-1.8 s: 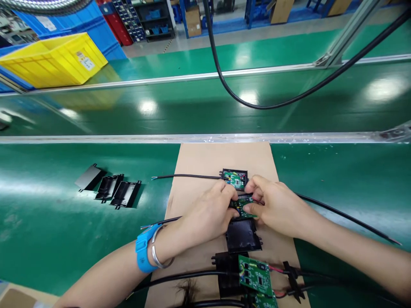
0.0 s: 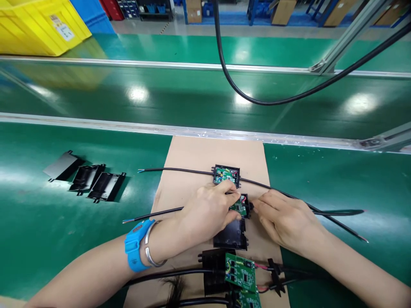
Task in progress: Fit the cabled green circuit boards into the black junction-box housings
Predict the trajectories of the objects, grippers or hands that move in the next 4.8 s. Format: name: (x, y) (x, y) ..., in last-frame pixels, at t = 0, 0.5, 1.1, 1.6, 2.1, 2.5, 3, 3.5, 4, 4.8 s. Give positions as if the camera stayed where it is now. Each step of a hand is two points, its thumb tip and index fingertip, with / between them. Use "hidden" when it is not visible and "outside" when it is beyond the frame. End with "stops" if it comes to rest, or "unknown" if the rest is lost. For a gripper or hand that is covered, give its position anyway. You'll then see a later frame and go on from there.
green circuit board with black cables: (238, 205) (236, 206) (230, 207) (225, 207) (233, 202) (228, 201) (229, 202) (234, 199) (234, 201) (222, 188)
black junction-box housing: (239, 206) (238, 207) (230, 208) (225, 208) (234, 203) (229, 203) (229, 203) (234, 199) (235, 202) (223, 189)
left hand: (237, 215)/(240, 197) (231, 206)/(239, 195) (234, 224)/(237, 194) (234, 221)/(237, 194) (221, 219)/(226, 200) (220, 204)/(221, 198) (223, 209)/(224, 198) (227, 227)/(236, 208) (213, 209)/(224, 197) (209, 197)/(212, 186)
right hand: (259, 210)/(254, 213) (263, 210)/(256, 213) (236, 204)/(233, 202) (237, 201)/(235, 202) (242, 202)/(236, 191) (236, 193)/(236, 191) (235, 194)/(234, 192) (249, 221)/(241, 212) (256, 218)/(248, 208) (238, 226)/(233, 216)

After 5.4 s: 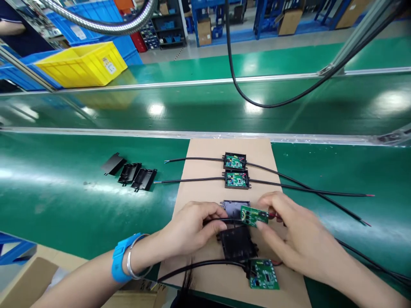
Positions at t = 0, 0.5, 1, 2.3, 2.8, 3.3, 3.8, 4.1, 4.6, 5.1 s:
green circuit board with black cables: (254, 216) (245, 206) (238, 210) (253, 214) (248, 213) stops
black junction-box housing: (235, 210) (233, 212) (234, 214) (245, 213) (243, 210) (243, 210) (244, 210) (246, 210) (248, 209) (249, 209)
left hand: (226, 226)/(229, 222) (217, 212)/(221, 216) (219, 211)/(219, 209) (243, 221)/(245, 211) (241, 219)/(242, 205) (240, 219)/(242, 202) (247, 220)/(252, 201) (249, 221)/(254, 201) (248, 217)/(251, 200) (249, 213)/(251, 199)
right hand: (263, 221)/(258, 214) (255, 216)/(233, 211) (242, 218)/(237, 214) (263, 222)/(253, 204) (258, 218)/(247, 205) (255, 217)/(244, 201) (254, 219)/(251, 202) (257, 218)/(254, 202) (275, 213)/(262, 207) (267, 207)/(264, 210)

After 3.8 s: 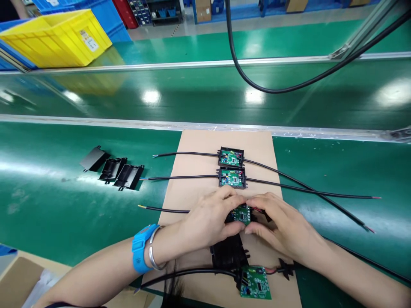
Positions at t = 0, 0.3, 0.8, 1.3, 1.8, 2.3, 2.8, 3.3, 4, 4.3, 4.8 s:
left hand: (241, 225)/(247, 204) (243, 226)/(250, 204) (243, 221)/(247, 203) (243, 217)/(247, 201) (238, 212)/(241, 211) (237, 210)/(241, 206) (243, 214)/(246, 194) (239, 212)/(245, 198) (236, 227)/(241, 200) (236, 225)/(241, 202) (237, 225)/(242, 205)
right hand: (249, 224)/(246, 206) (252, 224)/(249, 207) (272, 218)/(259, 211) (264, 212)/(261, 213) (263, 214)/(264, 220) (263, 213)/(255, 208) (260, 216)/(254, 208) (254, 212)/(262, 216) (249, 218)/(237, 200) (246, 224)/(239, 203) (245, 225)/(240, 208)

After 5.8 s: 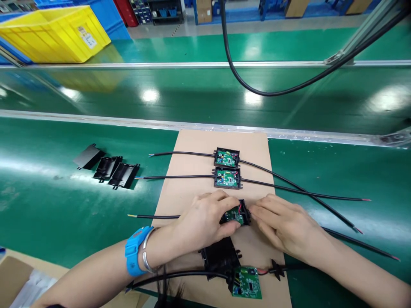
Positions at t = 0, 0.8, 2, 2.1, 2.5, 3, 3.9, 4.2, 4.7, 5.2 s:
green circuit board with black cables: (234, 215) (235, 214) (234, 215) (235, 214) (235, 211) (236, 210) (221, 198) stops
black junction-box housing: (236, 213) (237, 213) (235, 215) (236, 216) (235, 211) (237, 210) (222, 198) stops
green circuit board with black cables: (247, 282) (247, 282) (247, 282) (247, 282) (247, 282) (247, 282) (247, 282) (260, 302) (217, 262) (231, 255)
left hand: (237, 223)/(239, 206) (234, 217)/(240, 212) (229, 234)/(229, 212) (228, 234)/(229, 210) (221, 226)/(232, 217) (223, 224)/(233, 211) (199, 266)/(206, 240) (213, 298)/(220, 288) (190, 291)/(198, 285) (197, 275)/(198, 281)
right hand: (258, 217)/(252, 218) (256, 215)/(253, 218) (240, 206)/(240, 208) (242, 210)/(238, 207) (239, 223)/(239, 208) (269, 227)/(259, 212) (257, 240)/(252, 231) (281, 292)/(282, 304) (234, 293)/(216, 282) (225, 270)/(217, 266)

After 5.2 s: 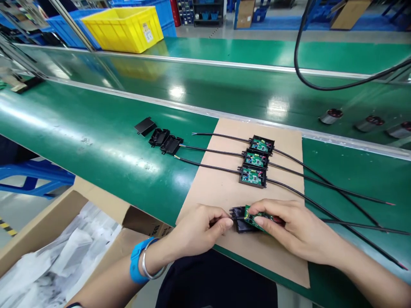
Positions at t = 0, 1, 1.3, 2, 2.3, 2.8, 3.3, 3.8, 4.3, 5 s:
green circuit board with black cables: (258, 218) (258, 213) (255, 212) (256, 216) (249, 211) (248, 210) (249, 212) (257, 207) (254, 203) (249, 206)
black junction-box housing: (244, 219) (244, 220) (244, 215) (245, 213) (244, 211) (244, 210) (246, 212) (251, 203) (250, 204) (246, 208)
left hand: (231, 222)/(229, 229) (233, 222)/(231, 230) (231, 224)/(230, 226) (226, 210)/(228, 217) (229, 213)/(230, 213) (228, 208)/(237, 205) (231, 205)/(235, 205) (237, 209)/(243, 203) (240, 210)/(244, 201) (253, 211)/(260, 193)
right hand: (259, 219)/(250, 218) (268, 221)/(243, 219) (268, 224)/(242, 218) (270, 228)/(246, 218) (261, 225)/(246, 218) (254, 221)/(240, 210) (255, 231)/(241, 205) (264, 218)/(242, 199) (264, 197)/(258, 197) (261, 203)/(261, 193)

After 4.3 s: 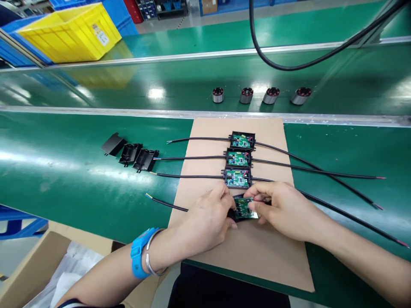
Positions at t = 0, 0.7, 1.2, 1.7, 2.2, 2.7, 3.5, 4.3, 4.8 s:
green circuit board with black cables: (245, 209) (240, 214) (240, 212) (245, 213) (245, 213) (246, 212) (237, 212) (231, 212) (232, 212)
black junction-box housing: (242, 208) (240, 214) (243, 211) (247, 211) (247, 212) (246, 214) (238, 213) (232, 213) (233, 213)
left hand: (231, 220)/(233, 209) (244, 220)/(248, 197) (245, 221)/(246, 199) (245, 220)/(246, 199) (243, 212)/(246, 197) (247, 213)/(246, 199) (238, 228)/(238, 197) stops
right hand: (253, 202)/(246, 202) (251, 209)/(249, 199) (276, 217)/(263, 214) (265, 214)/(261, 218) (267, 215)/(263, 220) (263, 218)/(259, 223) (256, 216)/(245, 203) (244, 205)/(242, 207) (243, 203)/(242, 204)

